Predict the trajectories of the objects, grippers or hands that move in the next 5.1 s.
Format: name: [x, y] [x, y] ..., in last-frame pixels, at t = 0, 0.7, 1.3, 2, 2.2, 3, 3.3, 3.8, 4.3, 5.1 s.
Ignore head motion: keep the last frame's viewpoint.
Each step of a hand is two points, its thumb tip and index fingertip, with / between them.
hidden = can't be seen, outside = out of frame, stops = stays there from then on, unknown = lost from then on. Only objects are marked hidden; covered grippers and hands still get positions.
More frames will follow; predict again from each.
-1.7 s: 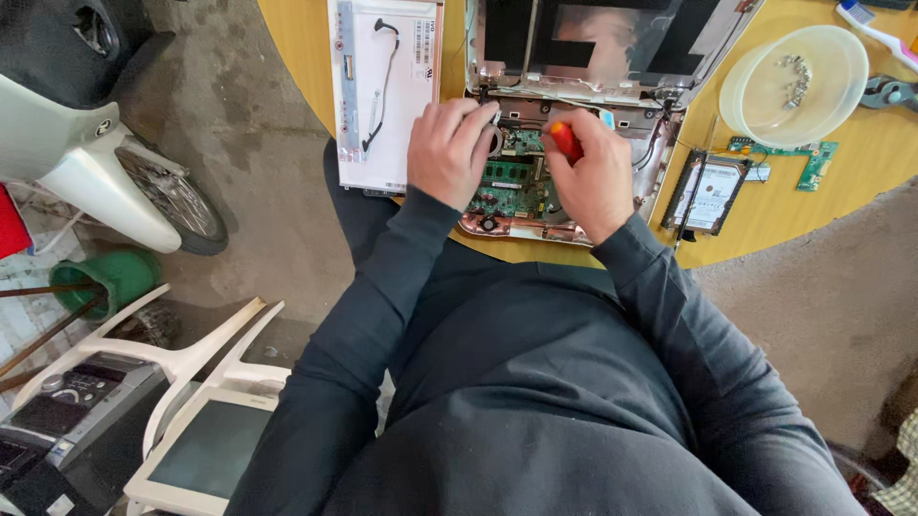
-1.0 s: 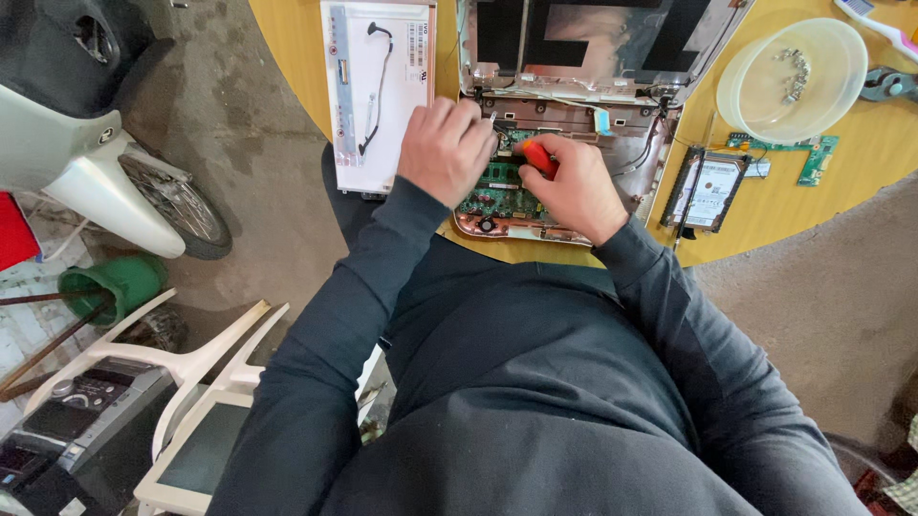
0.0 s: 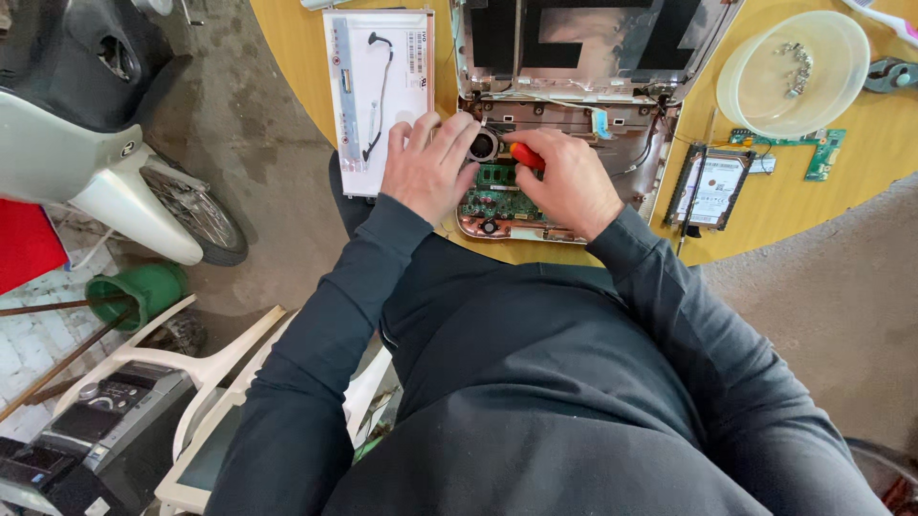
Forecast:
orange-handled screwdriver: [525, 155] [519, 149] [518, 147] [514, 153] [513, 154] [508, 155] [507, 156] [510, 153] [506, 155] [500, 157]
left hand: [474, 161]/[478, 123] [482, 112]/[468, 117] [474, 114]/[466, 124] [475, 113]/[463, 128] [482, 117]/[466, 128] [473, 123]/[469, 135] [472, 137]/[478, 134] [472, 153]/[484, 134] [466, 158]/[481, 135] [463, 161]/[480, 137]

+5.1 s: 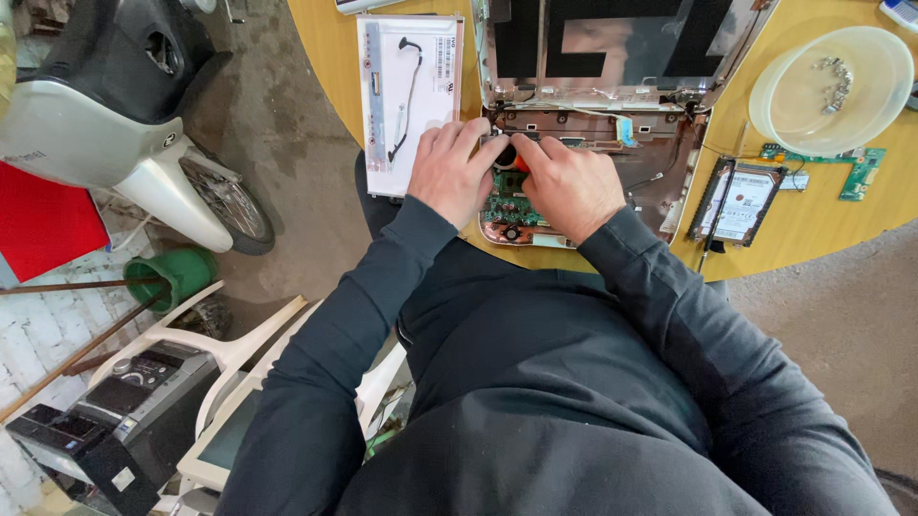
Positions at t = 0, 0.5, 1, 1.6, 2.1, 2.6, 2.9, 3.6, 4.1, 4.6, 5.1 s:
orange-handled screwdriver: [519, 162] [541, 162] [547, 151] [532, 165] [548, 163] [544, 178] [547, 180] [575, 187] [571, 189] stops
left hand: [482, 164]/[500, 142] [486, 161]/[504, 141] [489, 164]/[512, 140] [490, 165]/[511, 142] [495, 166]/[512, 141] [524, 182]/[512, 179] [517, 167]/[510, 172] stops
right hand: [536, 176]/[520, 141] [536, 174]/[534, 152] [535, 167]/[543, 150] [532, 169]/[526, 150] [545, 175]/[543, 157] [545, 184]/[537, 167] [545, 178]/[539, 170] [555, 184]/[553, 186] [546, 181]/[555, 181] [538, 178]/[545, 180] [538, 177]/[550, 178]

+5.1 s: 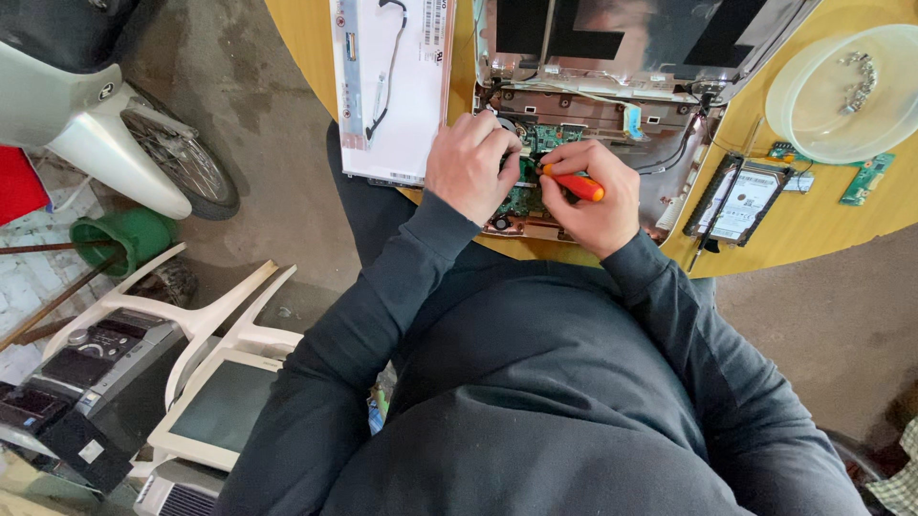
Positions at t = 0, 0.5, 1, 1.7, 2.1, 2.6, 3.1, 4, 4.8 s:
orange-handled screwdriver: [572, 183] [570, 184] [575, 183] [577, 182] [576, 184] [593, 188] [552, 194] stops
left hand: [510, 150]/[513, 154] [511, 147]/[511, 153] [513, 139]/[509, 153] [516, 130]/[508, 147] [509, 128]/[508, 147] [514, 131]/[507, 146] [521, 134]/[506, 143] [506, 137]/[507, 147] [511, 145]/[508, 153]
right hand: [541, 171]/[555, 174] [542, 170]/[551, 174] [545, 170]/[557, 175] [547, 174]/[560, 175] [548, 173]/[559, 177] [564, 172]/[577, 177] [533, 146]/[548, 152] [544, 151]/[555, 158] [563, 148]/[541, 141]

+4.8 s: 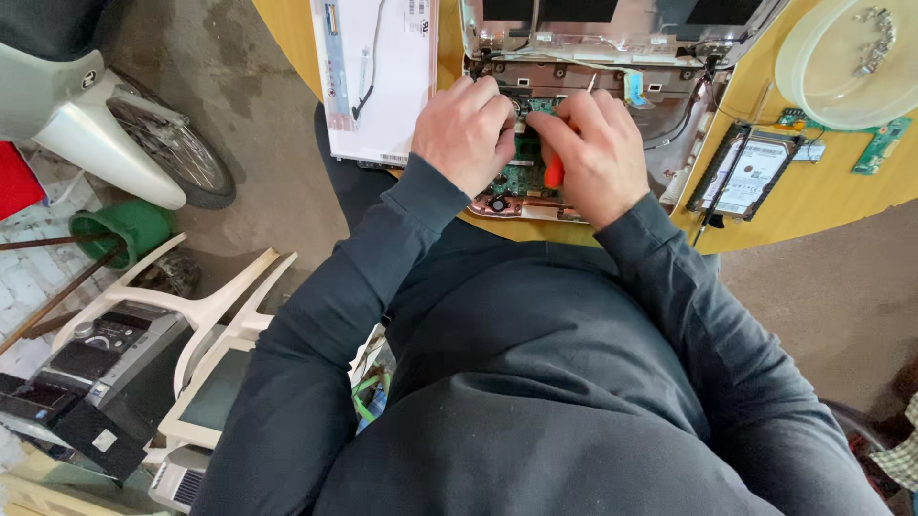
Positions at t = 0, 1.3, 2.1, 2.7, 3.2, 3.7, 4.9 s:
orange-handled screwdriver: [554, 168] [546, 158] [547, 161] [582, 165] [574, 160] [574, 159] [575, 148]
left hand: [504, 121]/[501, 129] [502, 119]/[497, 127] [506, 112]/[504, 131] [507, 114]/[509, 125] [508, 110]/[499, 123] [509, 99]/[497, 115] [505, 100]/[501, 108]
right hand: [559, 122]/[535, 115] [535, 120]/[543, 124] [536, 120]/[543, 126] [545, 148]/[556, 152] [539, 146]/[555, 151] [538, 142]/[554, 151] [539, 138]/[561, 140]

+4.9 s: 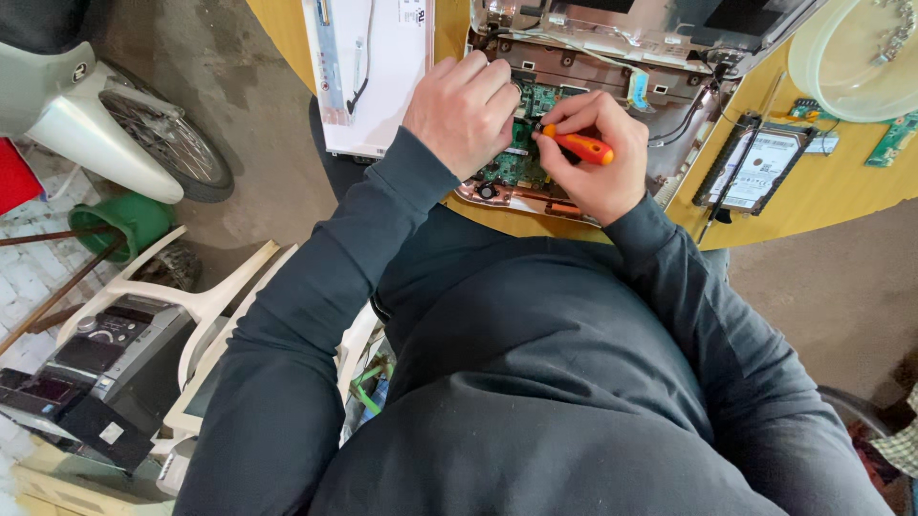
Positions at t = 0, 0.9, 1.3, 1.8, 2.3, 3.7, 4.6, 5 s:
orange-handled screwdriver: [578, 145] [579, 149] [580, 149] [577, 151] [609, 179] [684, 288] [670, 279] [684, 266]
left hand: [504, 94]/[500, 103] [504, 95]/[502, 103] [506, 100]/[501, 106] [499, 96]/[499, 109] [492, 127]/[488, 114] [484, 213]/[460, 216] [560, 181]/[531, 114] [551, 175]/[533, 110]
right hand: [540, 134]/[563, 137] [537, 135]/[565, 146] [539, 134]/[570, 145] [537, 136]/[566, 149] [559, 162]/[589, 170] [665, 261]/[666, 269] [642, 260]/[645, 262] [662, 242]/[639, 244]

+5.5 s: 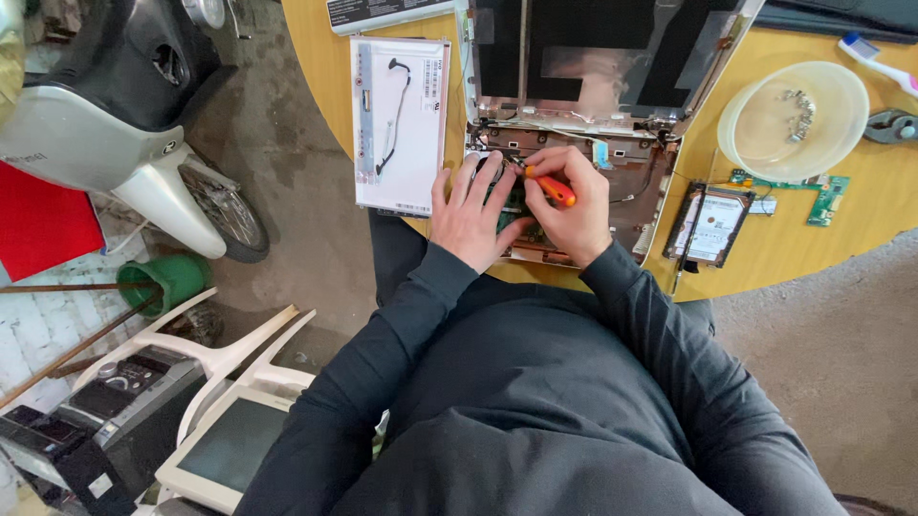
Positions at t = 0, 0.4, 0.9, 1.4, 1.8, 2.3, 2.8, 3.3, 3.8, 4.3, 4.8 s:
orange-handled screwdriver: [551, 186] [547, 184] [549, 183] [551, 178] [549, 180] [565, 183] [554, 183] [549, 181] [541, 187] [629, 257] [628, 294]
left hand: [529, 218]/[515, 170] [530, 216]/[514, 169] [528, 214]/[515, 169] [529, 213]/[516, 169] [529, 213]/[515, 166] [529, 213]/[517, 166] [526, 212]/[516, 166] [530, 210]/[514, 166] [524, 214]/[514, 172] [500, 236]/[493, 212] [523, 213]/[497, 166]
right hand: [528, 177]/[534, 171] [522, 175]/[531, 171] [524, 174]/[533, 171] [526, 166]/[540, 168] [523, 167]/[538, 172] [540, 167]/[556, 172] [530, 169]/[545, 170] [524, 167]/[539, 167] [519, 174]/[535, 178] [596, 239]/[622, 243] [600, 280]/[615, 284]

